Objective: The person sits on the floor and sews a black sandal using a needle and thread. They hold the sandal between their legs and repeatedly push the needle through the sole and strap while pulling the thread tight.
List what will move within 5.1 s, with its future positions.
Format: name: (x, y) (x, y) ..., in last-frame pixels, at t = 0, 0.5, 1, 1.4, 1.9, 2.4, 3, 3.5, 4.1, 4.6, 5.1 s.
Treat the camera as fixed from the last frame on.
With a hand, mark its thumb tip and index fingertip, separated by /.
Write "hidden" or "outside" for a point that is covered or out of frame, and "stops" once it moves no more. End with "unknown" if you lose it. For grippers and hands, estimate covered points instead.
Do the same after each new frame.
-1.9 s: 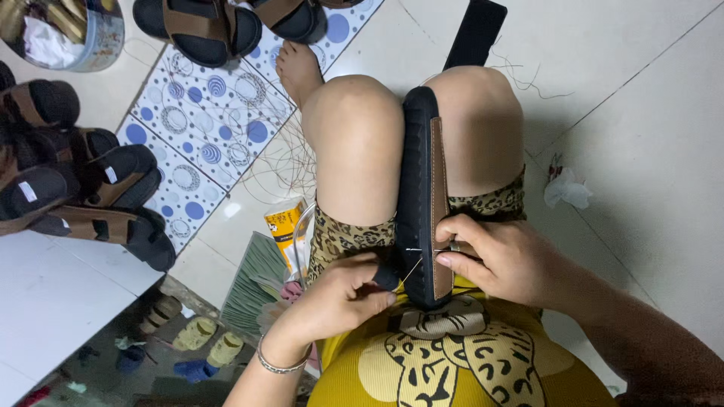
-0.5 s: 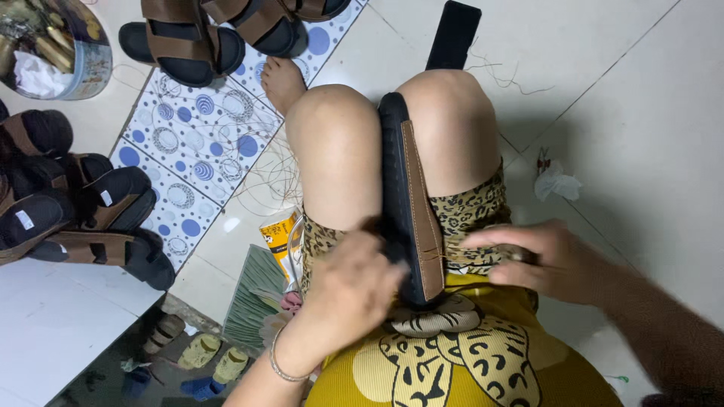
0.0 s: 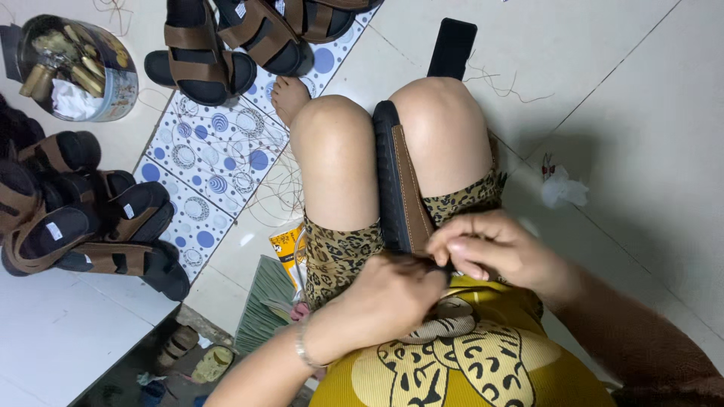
sewing awl with hooked needle: (484, 258) (488, 264) (493, 270) (498, 198) (502, 147) (456, 80) (456, 79) (499, 188) (547, 150) (460, 248) (462, 240)
brown sewing thread: (439, 262) (427, 249) (358, 213) (346, 231) (381, 246) stops
left hand: (435, 278)/(425, 298) (381, 283)/(351, 303) (286, 169)/(288, 138) (248, 154)/(266, 156) (245, 197)/(205, 185) (349, 185)/(292, 155) (352, 174)/(299, 145) (363, 170)/(316, 128) (349, 199)/(329, 172) (402, 276)/(380, 187) (402, 273)/(381, 188)
right hand: (454, 247)/(431, 249) (689, 77)/(674, 85) (451, 271)/(456, 279) (440, 219)/(440, 242) (485, 95)/(487, 114) (434, 75)/(458, 70) (436, 77)/(468, 55) (512, 165)/(508, 166) (544, 130)/(542, 109) (453, 256)/(426, 238) (457, 255)/(425, 238)

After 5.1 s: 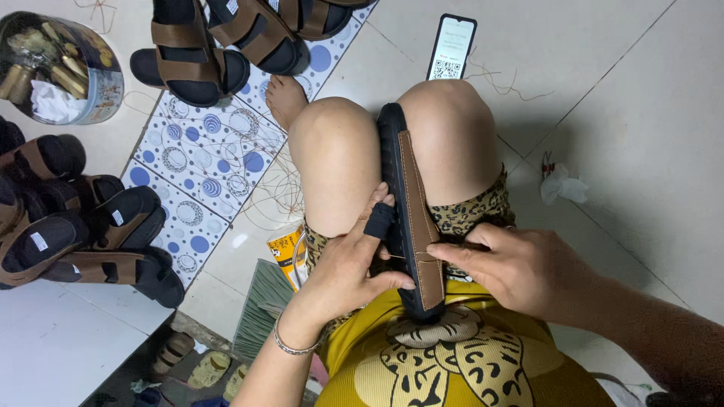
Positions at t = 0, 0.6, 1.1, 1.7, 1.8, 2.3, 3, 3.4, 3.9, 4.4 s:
sewing awl with hooked needle: (475, 248) (461, 248) (443, 248) (570, 244) (524, 246) (480, 234) (692, 103) (496, 268) (471, 229) (489, 229)
brown sewing thread: (394, 258) (394, 265) (394, 272) (438, 249) (434, 252) (424, 251) (403, 250) (392, 240) (362, 237) (360, 239)
left hand: (414, 283)/(390, 195) (418, 278)/(389, 199) (383, 290)/(384, 282) (386, 258)/(374, 266) (368, 245)/(357, 256) (439, 268)/(433, 287) (367, 267)/(358, 289) (301, 233)/(331, 231) (233, 164)/(248, 157) (309, 218)/(277, 190)
right hand: (469, 262)/(436, 246) (488, 266)/(436, 245) (438, 262)/(430, 237) (529, 256)/(492, 220) (500, 264)/(467, 229) (448, 251)/(445, 253) (670, 81)/(663, 93) (463, 270)/(463, 275) (437, 230)/(440, 250) (479, 243)/(453, 216)

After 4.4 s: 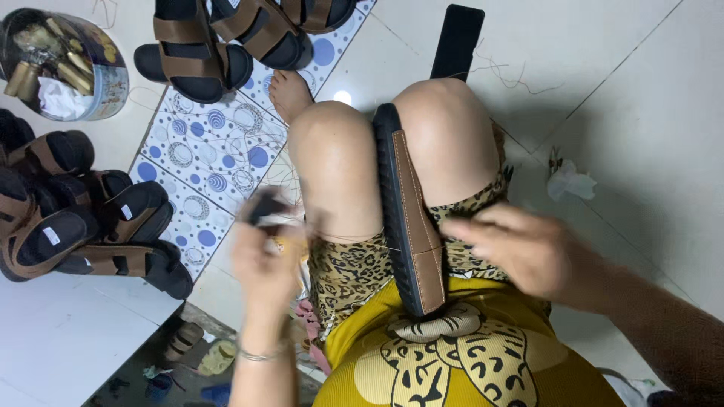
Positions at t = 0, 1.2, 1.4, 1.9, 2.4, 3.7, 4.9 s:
sewing awl with hooked needle: (489, 235) (438, 242) (439, 241) (605, 194) (470, 243) (484, 218) (505, 254)
brown sewing thread: (360, 243) (385, 248) (373, 279) (388, 252) (405, 259) (425, 241) (393, 234)
left hand: (309, 222)/(277, 193) (373, 260)/(369, 249) (363, 300)/(380, 286) (361, 245)/(351, 250) (402, 272)/(400, 263) (422, 274)/(421, 290) (357, 233)/(386, 208)
right hand: (479, 248)/(452, 221) (428, 249)/(413, 221) (431, 254)/(424, 225) (581, 192)/(555, 160) (464, 257)/(431, 239) (456, 232)/(449, 242) (468, 258)/(447, 227)

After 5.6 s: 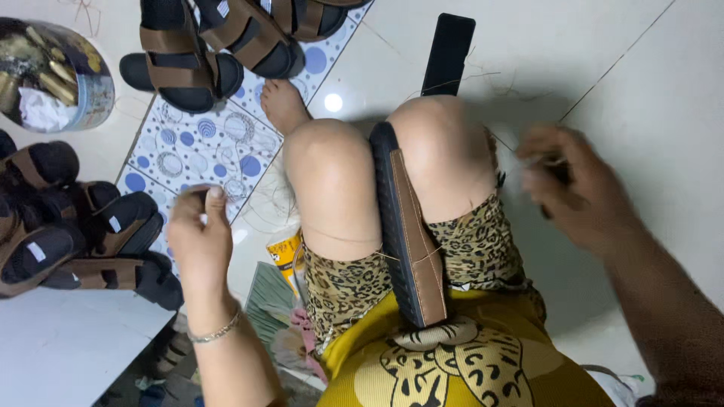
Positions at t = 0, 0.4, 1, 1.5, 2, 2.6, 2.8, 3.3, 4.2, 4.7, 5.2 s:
sewing awl with hooked needle: (553, 172) (467, 247) (437, 246) (436, 249) (505, 234) (479, 219) (483, 219) (479, 243) (447, 270) (721, 101) (487, 278)
brown sewing thread: (345, 239) (389, 264) (388, 268) (387, 271) (433, 254) (383, 248) (404, 253) (374, 252) (358, 253) (422, 246) (371, 231)
left hand: (214, 190)/(216, 195) (406, 290)/(383, 215) (408, 284)/(381, 212) (371, 272)/(376, 276) (367, 260)/(355, 247) (442, 259)/(431, 284) (423, 275)/(431, 290) (452, 335)/(404, 326) (392, 331)/(380, 333) (383, 303)/(361, 338) (272, 164)/(288, 144)
right hand: (530, 170)/(525, 147) (461, 271)/(432, 247) (435, 261)/(427, 258) (424, 260)/(409, 231) (485, 254)/(456, 241) (445, 235)/(454, 235) (460, 242)/(457, 231) (444, 261)/(421, 257) (414, 285)/(395, 274) (690, 92)/(687, 80) (447, 275)/(435, 279)

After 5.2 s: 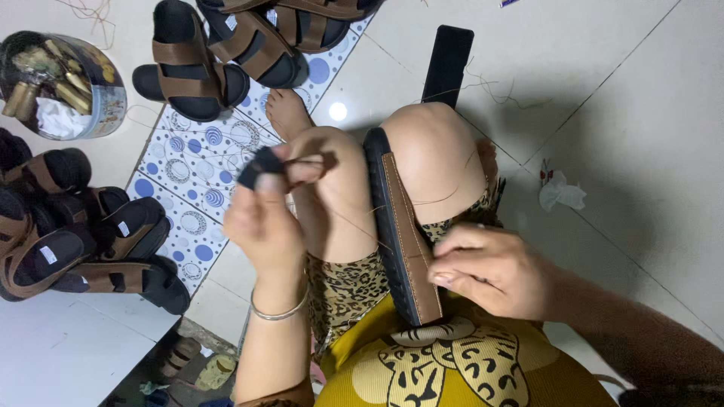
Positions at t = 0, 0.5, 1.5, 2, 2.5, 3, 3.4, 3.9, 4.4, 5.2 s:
sewing awl with hooked needle: (480, 278) (549, 173) (460, 243) (427, 241) (435, 242) (456, 249) (494, 234) (487, 246) (482, 238) (504, 242)
brown sewing thread: (368, 232) (381, 254) (322, 222) (324, 223) (364, 268) (386, 264) (429, 266) (434, 316) (433, 338) (421, 252)
left hand: (274, 168)/(288, 150) (227, 202)/(214, 204) (407, 273)/(386, 214) (377, 275)/(355, 254) (363, 266)/(364, 276) (396, 266)/(381, 268) (423, 267)/(407, 281) (436, 387)/(407, 370) outside (369, 263)/(358, 251)
right hand: (441, 275)/(430, 279) (527, 167)/(529, 137) (486, 258)/(425, 241) (418, 254)/(417, 235) (427, 252)/(429, 241) (462, 257)/(428, 238) (462, 249)/(462, 251) (450, 258)/(454, 254) (444, 250)/(446, 257) (637, 96)/(624, 91)

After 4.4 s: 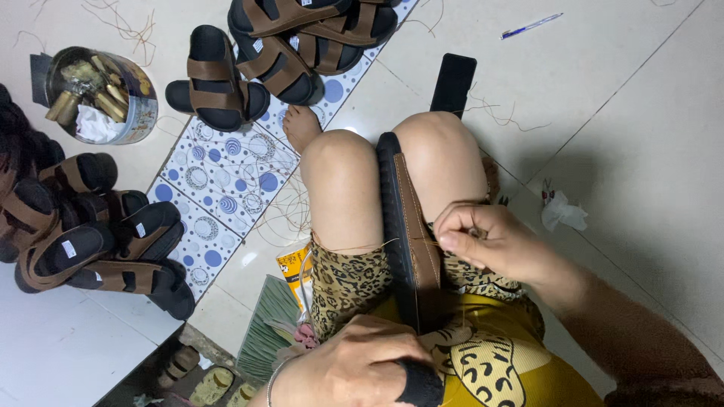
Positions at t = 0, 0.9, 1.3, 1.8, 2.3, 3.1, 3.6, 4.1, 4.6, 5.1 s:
black sandal with brown strap: (408, 230) (408, 230) (408, 230) (408, 230) (408, 230) (414, 230) (411, 250) (418, 254) (414, 243) (412, 231)
sewing awl with hooked needle: (478, 233) (500, 240) (509, 243) (467, 214) hidden hidden hidden (540, 253) (471, 255) (465, 253)
brown sewing thread: (416, 240) (419, 232) (409, 196) (359, 156) (352, 231) (362, 280) stops
left hand: (409, 400)/(414, 378) (373, 250)/(363, 239) (373, 244)/(396, 237) (273, 150)/(293, 141) (191, 212)/(199, 226) (428, 304)/(399, 249) (422, 314)/(402, 262) (425, 331)/(404, 281) (414, 290)/(393, 209) (414, 280)/(400, 202)
right hand: (443, 243)/(445, 251) (624, 114)/(612, 109) (478, 230)/(471, 207) (440, 221)/(432, 258) (514, 182)/(503, 182) (433, 254)/(431, 213) (427, 274)/(429, 225) (500, 252)/(509, 230) (466, 271)/(435, 251) (480, 266)/(432, 247)

